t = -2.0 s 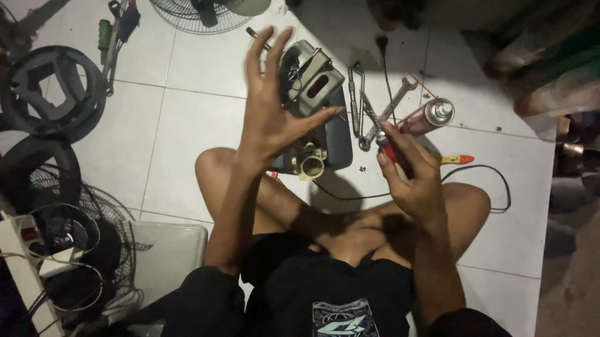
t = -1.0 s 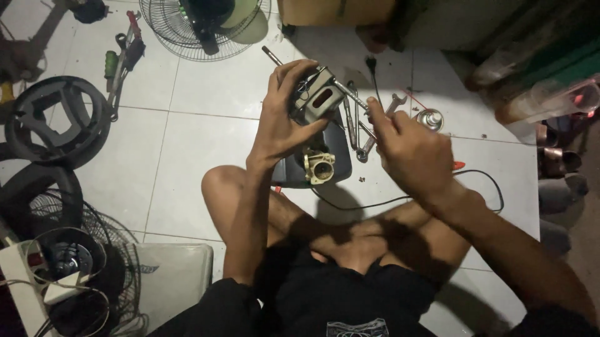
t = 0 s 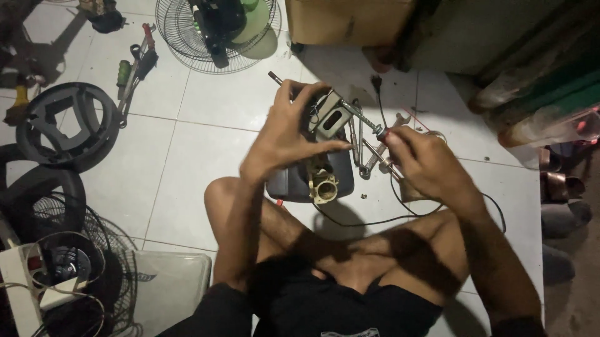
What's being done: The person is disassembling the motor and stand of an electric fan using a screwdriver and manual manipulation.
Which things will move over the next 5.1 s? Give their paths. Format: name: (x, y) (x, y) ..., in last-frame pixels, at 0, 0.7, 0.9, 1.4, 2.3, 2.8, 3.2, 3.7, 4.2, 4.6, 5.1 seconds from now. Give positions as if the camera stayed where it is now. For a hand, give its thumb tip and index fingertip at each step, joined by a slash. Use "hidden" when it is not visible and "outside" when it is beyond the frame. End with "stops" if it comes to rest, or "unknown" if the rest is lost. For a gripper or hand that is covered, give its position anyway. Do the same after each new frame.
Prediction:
red flag-patterned screwdriver: (382, 133) (382, 128) (381, 126) (384, 121) (382, 116) (382, 122) (382, 127) (380, 125) (375, 137) (375, 138) (380, 133)
left hand: (347, 149)/(328, 87) (332, 84)/(328, 82) (330, 81)/(328, 86) (330, 80)/(327, 84) (328, 78)/(324, 82) (329, 77)/(322, 82) (327, 81)/(324, 85) (340, 130)/(330, 81) (336, 138)/(336, 83) stops
right hand: (390, 141)/(383, 136) (384, 146)/(394, 131) (388, 135)/(386, 133) (389, 137)/(397, 118) (389, 128)/(391, 107) (383, 141)/(392, 116) (388, 122)/(377, 112) (379, 140)/(389, 124) (388, 132)/(374, 127) (380, 148)/(378, 147) (383, 150)/(400, 148)

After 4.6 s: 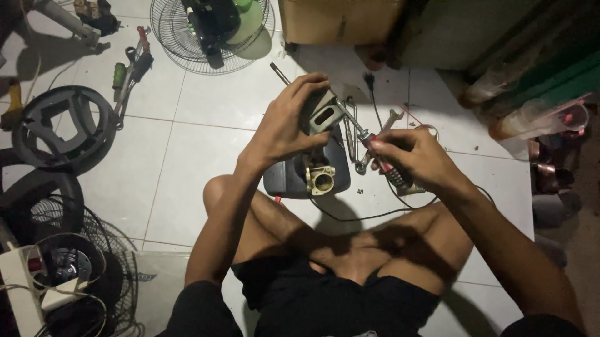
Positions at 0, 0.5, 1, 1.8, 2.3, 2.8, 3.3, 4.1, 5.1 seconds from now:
red flag-patterned screwdriver: (368, 139) (373, 134) (368, 136) (368, 135) (373, 133) (368, 132) (368, 136) (365, 128) (380, 127)
gray metal fan motor: (316, 110) (314, 108) (314, 109) (315, 108) (316, 109) (314, 107) (315, 110) (303, 107) (317, 111)
left hand: (332, 138)/(328, 86) (332, 136)/(327, 84) (330, 137)/(327, 86) (330, 138)/(328, 87) (332, 136)/(328, 85) (333, 138)/(328, 86) (327, 140)/(324, 88) (345, 122)/(348, 102) (338, 138)/(309, 80)
right hand: (373, 149)/(372, 148) (376, 151)/(393, 149) (385, 130)/(378, 133) (375, 143)/(370, 137) (378, 125)/(368, 142) (359, 141)/(365, 131) (368, 124)/(359, 143) (379, 159)/(379, 128) (388, 144)/(388, 125)

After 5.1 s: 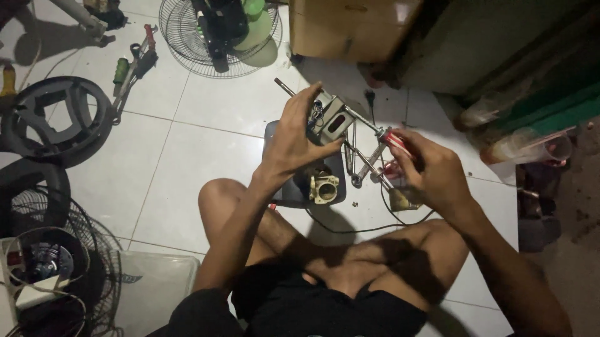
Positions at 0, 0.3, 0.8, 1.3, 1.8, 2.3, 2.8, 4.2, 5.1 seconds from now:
red flag-patterned screwdriver: (385, 136) (383, 141) (387, 142) (385, 145) (385, 147) (391, 162) (364, 173) (365, 167) (366, 166)
left hand: (344, 144)/(320, 86) (346, 148)/(324, 89) (347, 147)/(328, 90) (347, 147)/(330, 91) (345, 149)/(328, 93) (339, 156)/(302, 90) (347, 161)/(311, 103) (347, 147)/(306, 106) (343, 151)/(304, 109)
right hand: (392, 153)/(393, 134) (382, 159)/(385, 136) (386, 160)/(382, 143) (391, 150)/(387, 157) (391, 142)/(394, 166) (400, 187)/(395, 161) (369, 188)/(362, 164) (372, 178)/(362, 157) (364, 179)/(378, 166)

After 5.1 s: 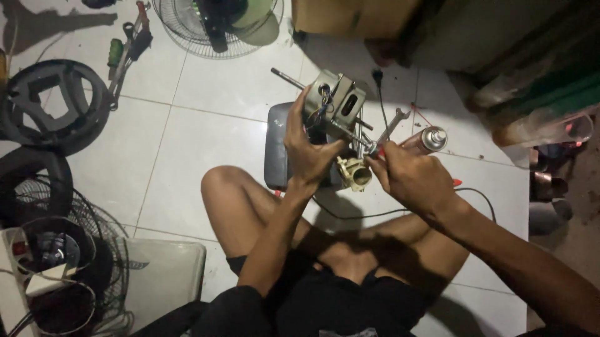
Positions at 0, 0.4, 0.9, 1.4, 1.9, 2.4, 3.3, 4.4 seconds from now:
left hand: (351, 133)/(310, 88) (352, 132)/(309, 87) (356, 134)/(311, 90) (352, 132)/(308, 92) (353, 140)/(322, 109) (349, 138)/(323, 105) (346, 140)/(318, 107) (346, 141)/(313, 108)
right hand: (372, 162)/(386, 149) (373, 163)/(391, 149) (381, 162)/(388, 177) (389, 150)/(391, 134) (398, 154)/(385, 137) (393, 151)/(384, 164) (382, 145)/(388, 175) (372, 150)/(366, 169)

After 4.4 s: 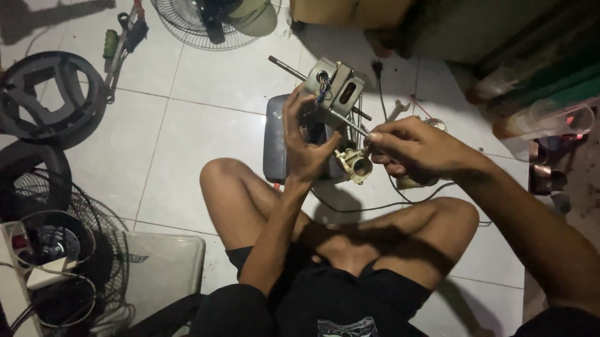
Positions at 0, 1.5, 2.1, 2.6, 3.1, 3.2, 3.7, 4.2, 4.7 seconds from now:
red flag-patterned screwdriver: (375, 139) (378, 136) (380, 142) (418, 189) (392, 185) (388, 184) (386, 182) (407, 180) (407, 180)
cream plastic gearbox housing: (355, 164) (355, 164) (355, 164) (355, 164) (355, 164) (355, 164) (368, 155) (375, 159) (393, 135)
left hand: (348, 129)/(315, 96) (344, 132)/(315, 102) (342, 132)/(312, 96) (330, 130)/(306, 69) (361, 196)/(308, 152) (363, 182)/(320, 153) (356, 172)/(347, 154) (358, 178)/(356, 162) (337, 134)/(342, 94)
right hand: (375, 138)/(370, 158) (377, 128)/(373, 155) (380, 138)/(388, 164) (418, 173)/(419, 159) (384, 175)/(391, 172) (382, 176)/(390, 173) (379, 174)/(390, 166) (362, 175)/(369, 142) (386, 157)/(391, 119)

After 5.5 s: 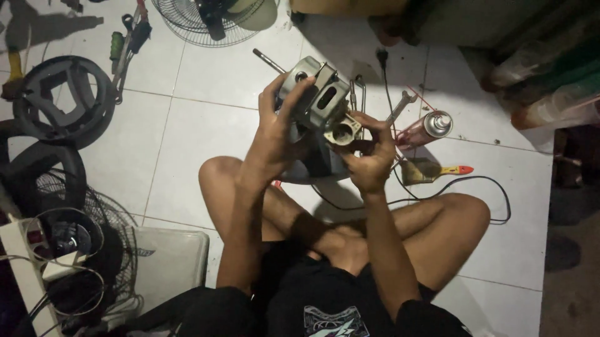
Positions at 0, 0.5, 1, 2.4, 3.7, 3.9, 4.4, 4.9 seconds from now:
cream plastic gearbox housing: (342, 130) (338, 129) (329, 135) (327, 131) stops
small metal screw: hidden hidden hidden (364, 168) (380, 176) (378, 190) (361, 190) hidden
left hand: (315, 136)/(312, 78) (353, 154)/(315, 77) (338, 158)/(311, 77) (342, 150)/(300, 79) (335, 153)/(305, 135) (346, 188)/(337, 182) (359, 187)/(362, 188) (318, 184)/(316, 182)
right hand: (330, 137)/(357, 120) (326, 139)/(354, 121) (321, 148)/(344, 128) (365, 177)/(366, 175) (380, 178)/(394, 168) (382, 193)/(401, 179) (379, 194)/(395, 175) (371, 181)/(385, 177)

